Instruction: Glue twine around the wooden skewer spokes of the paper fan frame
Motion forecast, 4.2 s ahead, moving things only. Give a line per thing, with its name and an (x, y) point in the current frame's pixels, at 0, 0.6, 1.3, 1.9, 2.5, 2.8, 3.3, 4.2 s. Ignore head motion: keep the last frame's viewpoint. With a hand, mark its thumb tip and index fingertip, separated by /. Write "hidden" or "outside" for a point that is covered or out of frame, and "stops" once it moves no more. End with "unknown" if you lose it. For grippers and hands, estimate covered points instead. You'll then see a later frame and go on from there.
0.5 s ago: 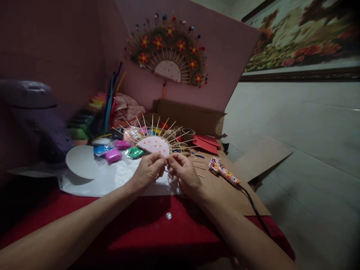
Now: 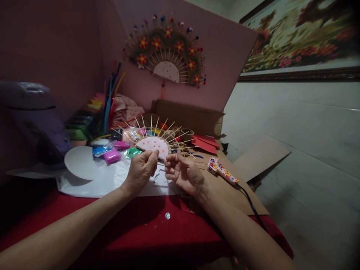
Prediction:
paper fan frame with wooden skewer spokes: (154, 144) (154, 144) (154, 144) (154, 144) (155, 143) (156, 141) (154, 120) (143, 120)
coil of jute twine: (162, 164) (169, 174) (176, 182) (182, 181) (185, 180) (186, 180) (186, 180) (182, 177)
left hand: (159, 152)/(155, 169) (164, 158)/(160, 166) (168, 164)/(167, 165) (149, 150)/(149, 157) (154, 154)/(151, 146) (159, 145)/(156, 146) (158, 125)/(158, 125) (147, 125)/(144, 121)
right hand: (175, 151)/(169, 159) (177, 154)/(177, 164) (177, 153)/(174, 159) (191, 144)/(188, 154) (189, 147)/(190, 150) (188, 145)/(190, 149) (187, 150)/(188, 163) (182, 148)/(177, 156)

